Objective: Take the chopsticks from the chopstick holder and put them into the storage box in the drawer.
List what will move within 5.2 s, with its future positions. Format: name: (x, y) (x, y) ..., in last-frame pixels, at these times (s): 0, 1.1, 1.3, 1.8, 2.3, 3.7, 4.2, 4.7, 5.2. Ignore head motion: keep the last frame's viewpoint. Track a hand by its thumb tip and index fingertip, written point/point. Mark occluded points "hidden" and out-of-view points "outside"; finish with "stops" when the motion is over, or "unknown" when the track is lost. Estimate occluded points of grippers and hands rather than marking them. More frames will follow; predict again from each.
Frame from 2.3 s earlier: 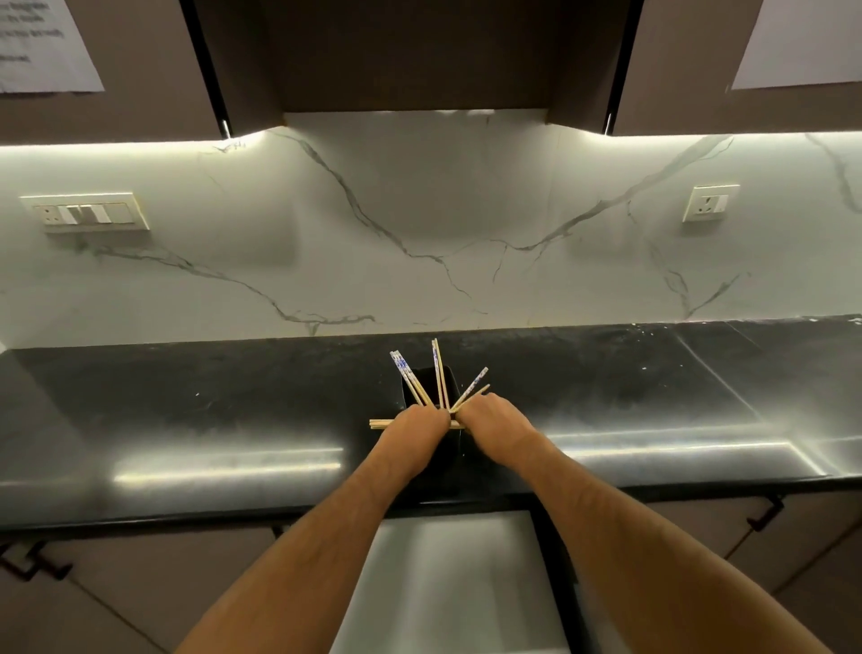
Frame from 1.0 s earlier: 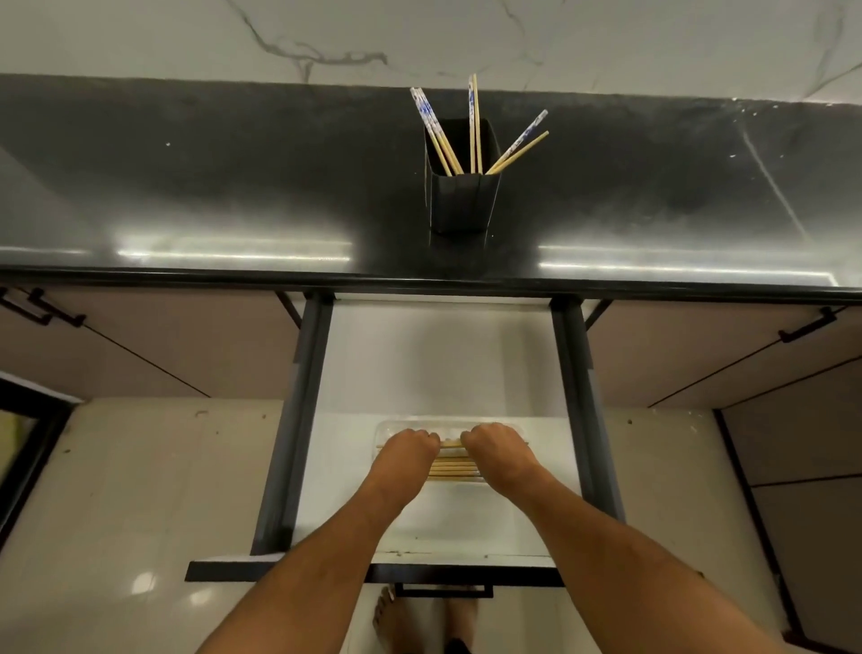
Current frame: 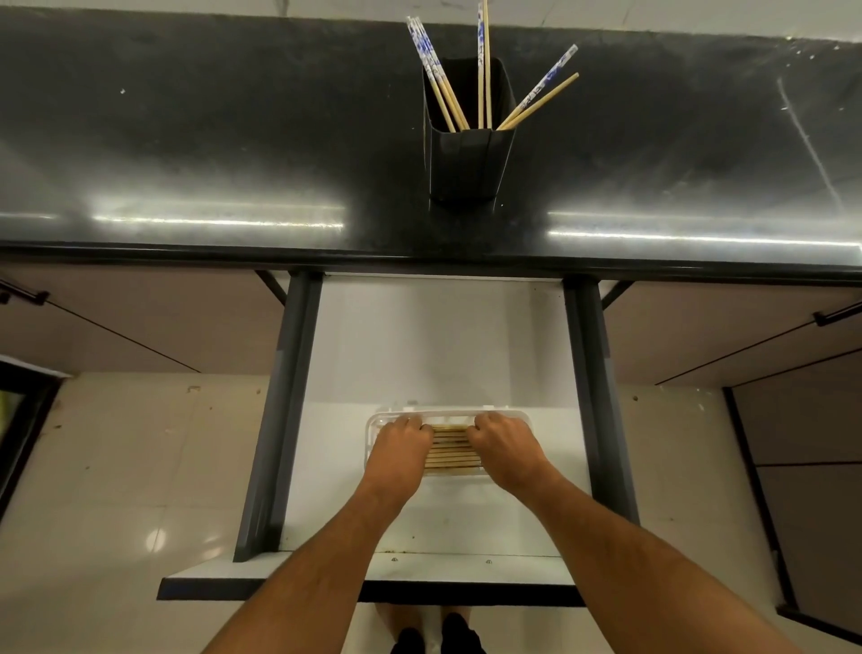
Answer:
left hand: (420, 451)/(428, 426) (425, 446)/(424, 421) (418, 441)/(419, 421) (425, 449)/(424, 425) (345, 417)/(363, 434) (366, 369)/(380, 388) (421, 164)/(411, 148) (459, 72)/(461, 78) (433, 58)/(442, 67)
right hand: (487, 455)/(482, 442) (480, 446)/(476, 430) (481, 445)/(477, 431) (480, 436)/(481, 428) (558, 398)/(535, 426) (515, 361)/(518, 380) (541, 157)/(555, 158) (550, 75)/(560, 78) (508, 44)/(533, 14)

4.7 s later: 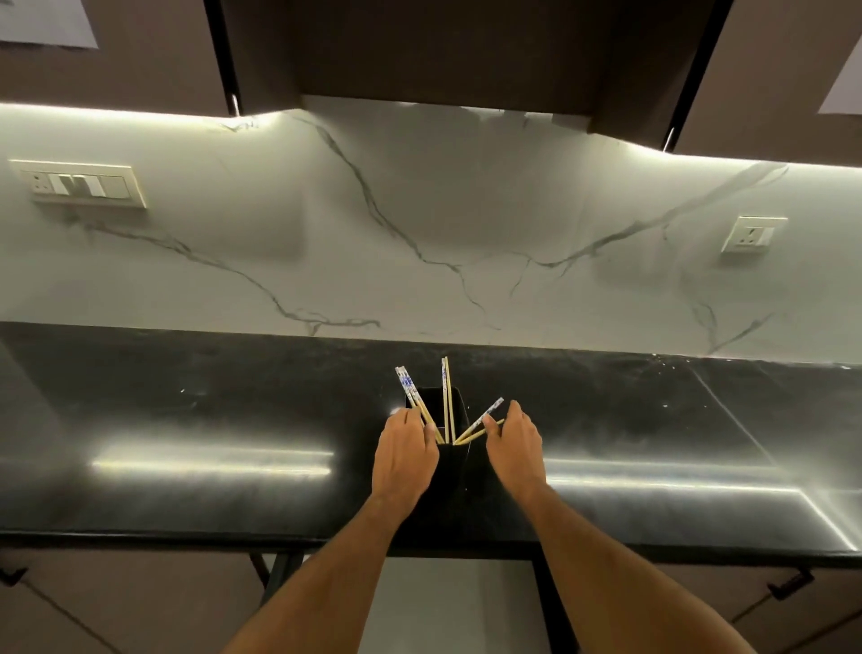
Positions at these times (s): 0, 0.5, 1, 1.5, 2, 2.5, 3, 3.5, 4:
bunch of wooden chopsticks with blue-white tops: (428, 419) (431, 423) (419, 409) (416, 406) (420, 403) (436, 391) (446, 378) (454, 416) (428, 434)
left hand: (428, 421)/(429, 422) (412, 403)/(418, 407) (398, 391)/(404, 397) (404, 386)/(413, 392) (405, 384)/(410, 382) (424, 379)/(426, 378) (451, 385)/(458, 394) (453, 419)/(467, 434) (428, 445)/(444, 447)
right hand: (487, 418)/(494, 419) (460, 394)/(474, 377) (418, 397)/(423, 383) (413, 392)/(413, 388) (416, 387)/(417, 390) (439, 371)/(431, 363) (463, 325)/(466, 319) (492, 339)/(488, 333) (520, 268)/(520, 260)

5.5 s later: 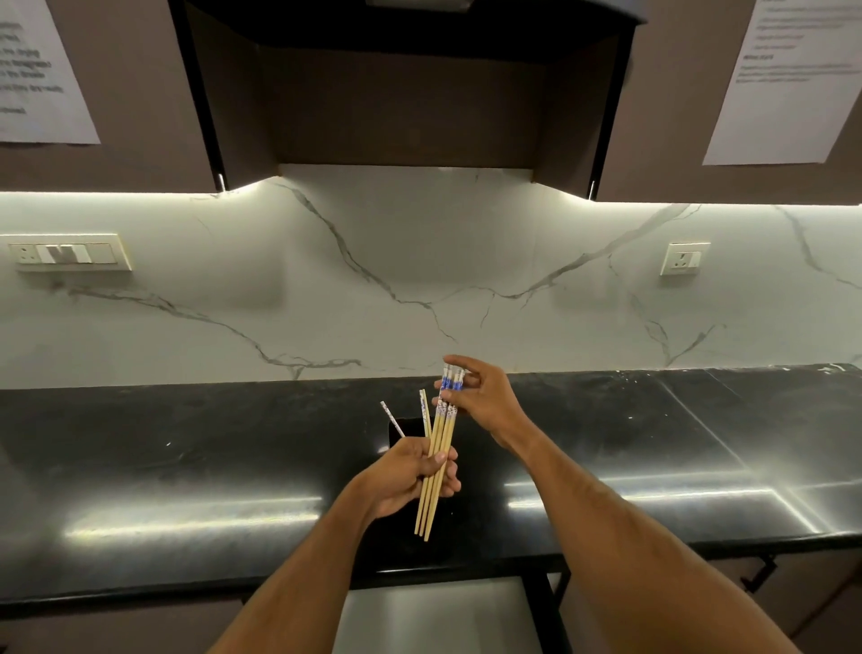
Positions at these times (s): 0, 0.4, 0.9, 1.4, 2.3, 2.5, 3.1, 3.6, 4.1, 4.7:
bunch of wooden chopsticks with blue-white tops: (438, 452) (441, 457) (445, 465) (459, 474) (407, 599) (413, 651) outside outside stops
left hand: (444, 455)/(457, 459) (448, 461)/(461, 464) (453, 465)/(465, 468) (467, 476)/(478, 479) (396, 617)/(408, 603) outside/(401, 649) outside outside outside outside
right hand: (445, 397)/(449, 358) (452, 402)/(454, 372) (457, 413)/(464, 382) (475, 419)/(480, 386) (449, 604)/(445, 599) (460, 653)/(456, 652) outside outside outside outside

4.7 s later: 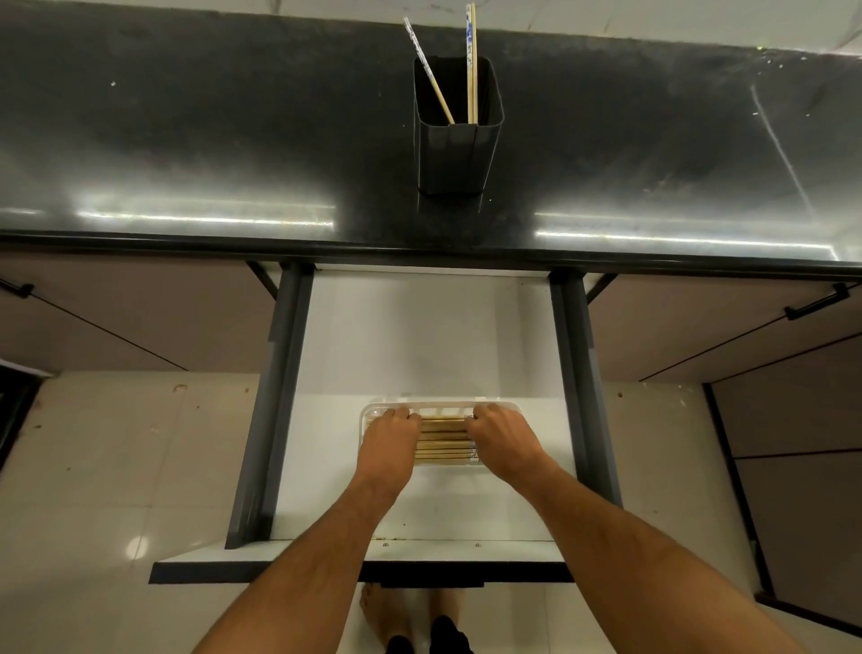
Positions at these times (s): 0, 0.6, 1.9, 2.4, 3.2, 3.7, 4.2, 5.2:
bunch of wooden chopsticks with blue-white tops: (473, 86) (473, 86) (473, 86) (473, 86) (471, 92) (461, 91) (463, 64) outside
clear plastic storage box: (440, 434) (442, 435) (438, 455) hidden hidden hidden hidden hidden
left hand: (411, 441)/(418, 419) (344, 403)/(364, 418) (403, 196)/(382, 164) (440, 11)/(430, 3) (419, 23)/(424, 37) (440, 22)/(455, 27) outside outside
right hand: (478, 430)/(472, 426) (539, 390)/(518, 416) (510, 221)/(538, 194) (506, 22)/(531, 2) (464, 26)/(473, 13) (450, 25)/(450, 13) outside outside

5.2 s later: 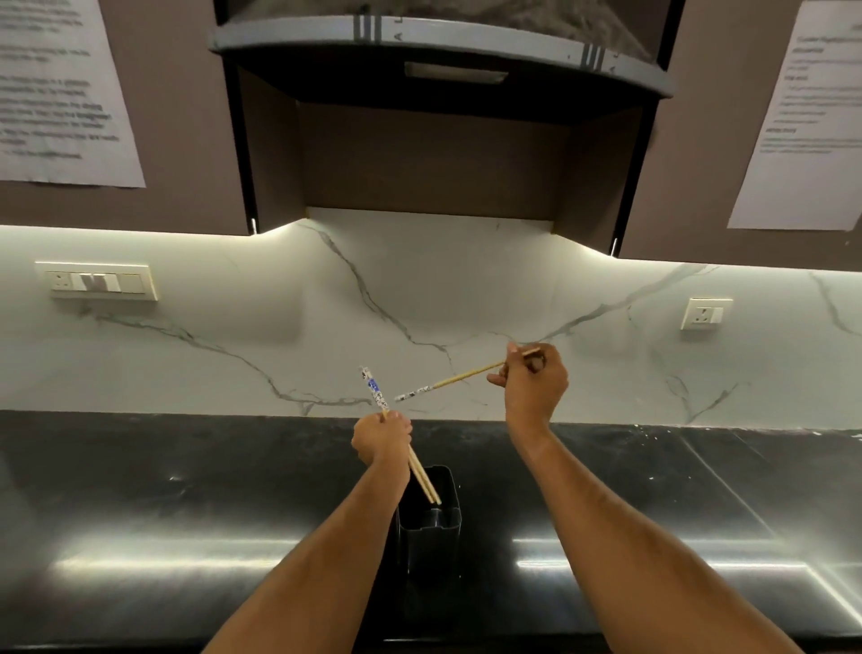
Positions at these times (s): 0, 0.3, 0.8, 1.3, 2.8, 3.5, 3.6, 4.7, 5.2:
bunch of wooden chopsticks with blue-white tops: (401, 437) (419, 426) (416, 413) (426, 424) (431, 436) (403, 471) (405, 477) (427, 639) outside
left hand: (393, 416)/(399, 419) (408, 406)/(416, 409) (408, 399)/(417, 399) (417, 402)/(425, 401) (425, 412)/(434, 409) (428, 487)/(432, 483) (429, 491)/(434, 484) outside/(397, 641) outside
right hand: (511, 347)/(515, 353) (478, 397)/(480, 392) (457, 447)/(453, 447) (443, 466)/(442, 467) (440, 481)/(441, 472) (461, 481)/(461, 484) (462, 481)/(464, 485) outside/(468, 646) outside

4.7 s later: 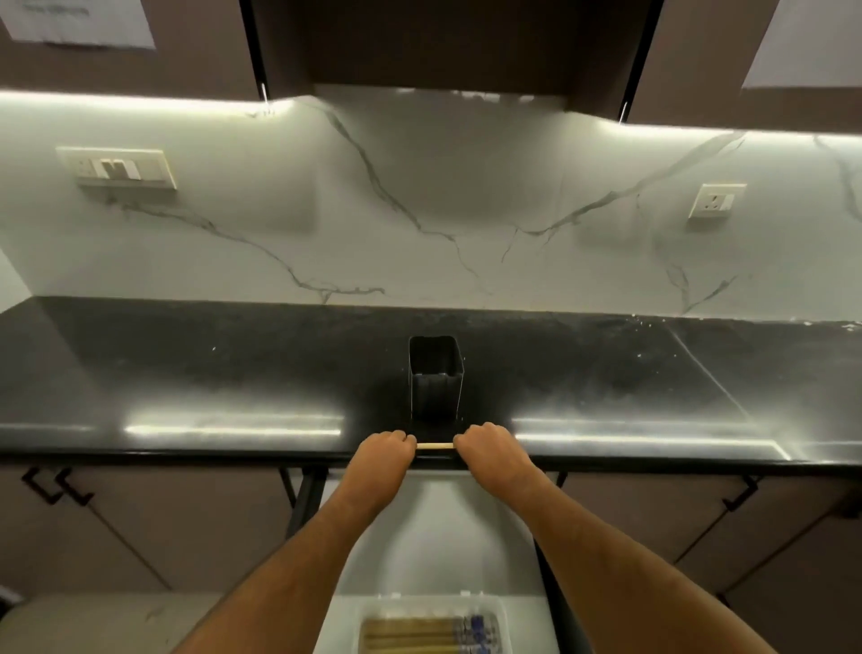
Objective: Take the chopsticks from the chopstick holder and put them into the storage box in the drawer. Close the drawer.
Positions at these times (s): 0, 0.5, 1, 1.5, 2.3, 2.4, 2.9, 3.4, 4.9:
bunch of wooden chopsticks with blue-white tops: (434, 445) (429, 590) (427, 626) (427, 629) hidden hidden hidden hidden hidden
white kitchen drawer with dark rails: (431, 569) (431, 569) (431, 569) (431, 569) (431, 569) (431, 569) (431, 569) (431, 569) (418, 608)
left hand: (402, 454)/(410, 444) (392, 603)/(396, 592) (391, 645)/(398, 634) outside/(398, 633) (349, 616)/(364, 638) (351, 618)/(366, 639) (361, 623)/(357, 627) (392, 647)/(386, 632) outside
right hand: (467, 452)/(466, 447) (472, 593)/(466, 590) (461, 639)/(456, 630) (458, 647)/(455, 633) (514, 601)/(496, 630) (510, 603)/(494, 630) (497, 606)/(505, 617) (467, 649)/(480, 624) outside

